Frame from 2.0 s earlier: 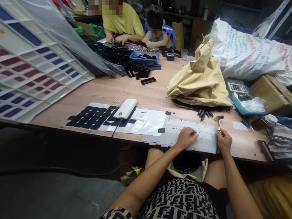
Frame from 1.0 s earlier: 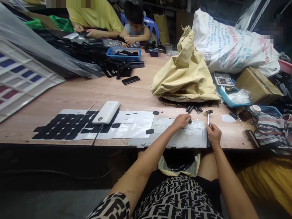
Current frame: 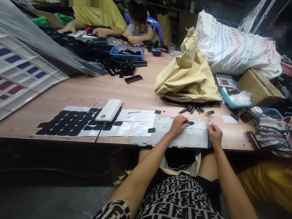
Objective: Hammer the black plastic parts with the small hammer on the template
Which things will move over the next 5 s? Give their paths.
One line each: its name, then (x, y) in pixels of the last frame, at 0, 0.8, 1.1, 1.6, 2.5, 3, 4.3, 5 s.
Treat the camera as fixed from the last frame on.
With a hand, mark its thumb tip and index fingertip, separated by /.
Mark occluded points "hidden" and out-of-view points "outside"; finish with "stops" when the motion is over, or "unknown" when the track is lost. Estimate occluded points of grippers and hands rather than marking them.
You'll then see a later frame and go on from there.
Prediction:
small hammer: (210, 122) (196, 130) (192, 130) (204, 124) (204, 124) (204, 124) (194, 130) (207, 123)
black plastic part: (183, 111) (183, 111) (183, 111) (183, 111) (183, 111) (181, 112) (187, 122) (189, 127)
left hand: (188, 124)/(188, 122) (186, 123)/(188, 122) (186, 122)/(187, 122) (186, 122)/(187, 122) (186, 134)/(184, 132) (180, 114)/(179, 113) (188, 123)/(190, 123) (190, 129)/(190, 127)
right hand: (209, 126)/(209, 124) (198, 137)/(196, 132) (194, 137)/(193, 132) (204, 130)/(204, 126) (203, 130)/(204, 126) (203, 130)/(204, 127) (196, 138)/(195, 132) (206, 128)/(207, 125)

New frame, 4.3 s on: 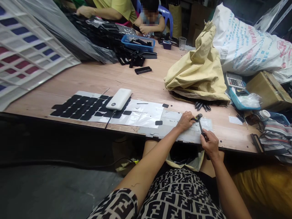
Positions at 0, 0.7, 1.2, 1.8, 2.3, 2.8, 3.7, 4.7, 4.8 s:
small hammer: (201, 128) (213, 122) (214, 122) (214, 122) (214, 123) (205, 129) (214, 121) stops
black plastic part: hidden (198, 106) (198, 106) (199, 111) (198, 121) (197, 120) (197, 121) (193, 132) (189, 135)
left hand: (195, 121)/(196, 120) (196, 126)/(196, 125) (197, 136)/(196, 133) (197, 114)/(196, 112) (195, 122)/(195, 120) (194, 121)/(195, 120) (195, 121)/(196, 120) (189, 130)/(191, 137) (186, 134)/(189, 142)
right hand: (202, 135)/(201, 130) (213, 127)/(213, 124) (213, 127)/(213, 124) (213, 128)/(212, 125) (213, 128)/(212, 124) (206, 136)/(205, 130) (213, 127)/(214, 124) stops

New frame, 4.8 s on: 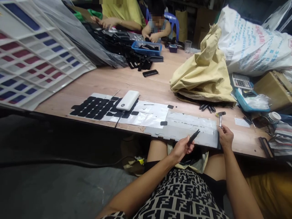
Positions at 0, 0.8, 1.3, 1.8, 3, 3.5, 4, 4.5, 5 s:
small hammer: (220, 123) (220, 123) (220, 123) (220, 124) (220, 124) (216, 129) (208, 130) (219, 124) (223, 124)
black plastic part: (193, 137) (194, 150) (192, 155) hidden hidden hidden hidden hidden hidden
black plastic part: (202, 106) (202, 106) (202, 106) (202, 106) (202, 122) (202, 122) (200, 122) (203, 119) (199, 113)
left hand: (190, 135)/(193, 144) (191, 146)/(192, 157) (190, 151)/(188, 161) (190, 160)/(187, 160) (200, 124)/(201, 121) (199, 124)/(200, 122) (200, 124)/(200, 123) (201, 119)/(200, 122) (195, 111)/(195, 120)
right hand: (219, 128)/(219, 125) (219, 128)/(219, 125) (219, 128)/(218, 126) (219, 128)/(219, 125) (219, 128)/(218, 126) (216, 135)/(215, 130) (209, 138)/(207, 133) (218, 130)/(218, 127) (221, 128)/(222, 126)

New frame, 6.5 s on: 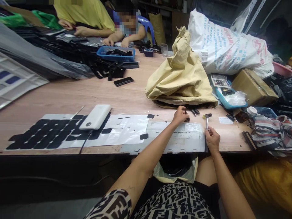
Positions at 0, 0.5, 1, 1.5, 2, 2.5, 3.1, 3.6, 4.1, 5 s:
small hammer: (207, 124) (208, 125) (194, 135) (192, 134) (200, 128) (206, 126) (206, 127) (205, 126) (206, 127) (194, 134)
black plastic part: (187, 116) (181, 125) (183, 126) (183, 126) (184, 126) (182, 122) hidden hidden hidden hidden
black plastic part: (194, 113) (194, 113) (194, 113) (194, 113) (194, 113) (194, 113) (194, 113) (193, 112) (186, 126) (184, 125)
left hand: (189, 116)/(187, 109) (182, 127)/(183, 124) (183, 128)/(185, 126) (183, 128)/(185, 126) (184, 127)/(185, 126) (180, 119)/(180, 126) (187, 147)/(185, 142) (195, 113)/(192, 112) (185, 128)/(185, 125) (185, 127)/(185, 125)
right hand: (206, 130)/(206, 127) (206, 130)/(206, 127) (196, 141)/(194, 136) (194, 143)/(192, 137) (201, 136)/(200, 130) (205, 132)/(205, 128) (204, 132)/(205, 128) (204, 132)/(204, 128) (204, 132)/(204, 128) (196, 141)/(194, 135)

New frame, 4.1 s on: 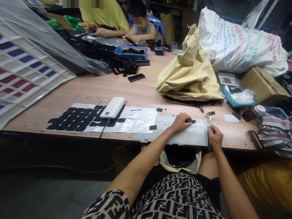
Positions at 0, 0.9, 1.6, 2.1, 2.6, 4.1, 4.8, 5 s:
small hammer: (210, 123) (199, 129) (214, 122) (213, 121) (213, 121) (197, 129) (210, 122) (209, 122)
black plastic part: (191, 121) (189, 120) (191, 118) (192, 135) hidden hidden hidden hidden
black plastic part: (201, 109) (201, 109) (201, 109) (201, 109) (203, 109) (189, 120) (191, 118) (190, 118)
left hand: (190, 123)/(190, 120) (191, 122)/(190, 120) (191, 118)/(190, 121) (190, 135)/(190, 137) (200, 111)/(203, 108) (190, 122)/(192, 121) (190, 118)/(190, 120) (189, 116)/(188, 122)
right hand: (209, 128)/(209, 125) (200, 135)/(199, 130) (213, 124)/(213, 123) (212, 125)/(212, 123) (212, 125)/(212, 123) (200, 136)/(199, 131) (209, 128)/(209, 124) (209, 127)/(210, 124)

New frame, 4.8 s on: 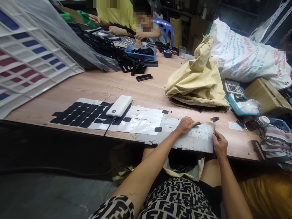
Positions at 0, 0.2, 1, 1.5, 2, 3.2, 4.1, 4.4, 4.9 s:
small hammer: (214, 129) (214, 129) (216, 129) (216, 129) (215, 129) (211, 130) (201, 131) (214, 126) (215, 126)
black plastic part: (197, 123) (196, 123) (197, 128) (188, 157) hidden hidden hidden hidden hidden
black plastic part: hidden hidden hidden hidden hidden (197, 123) (194, 123) (198, 124) (194, 149)
left hand: (195, 123)/(195, 125) (194, 121)/(192, 126) (196, 128)/(194, 129) (187, 160)/(187, 156) (204, 114)/(201, 113) (195, 125)/(195, 123) (195, 125)/(196, 124) (195, 126)/(196, 124) (191, 151)/(194, 147)
right hand: (213, 134)/(214, 131) (214, 134)/(214, 131) (214, 134)/(214, 131) (214, 134)/(214, 131) (214, 134)/(214, 131) (211, 138)/(210, 132) (204, 138)/(202, 133) (214, 131)/(213, 128) (214, 130)/(214, 127)

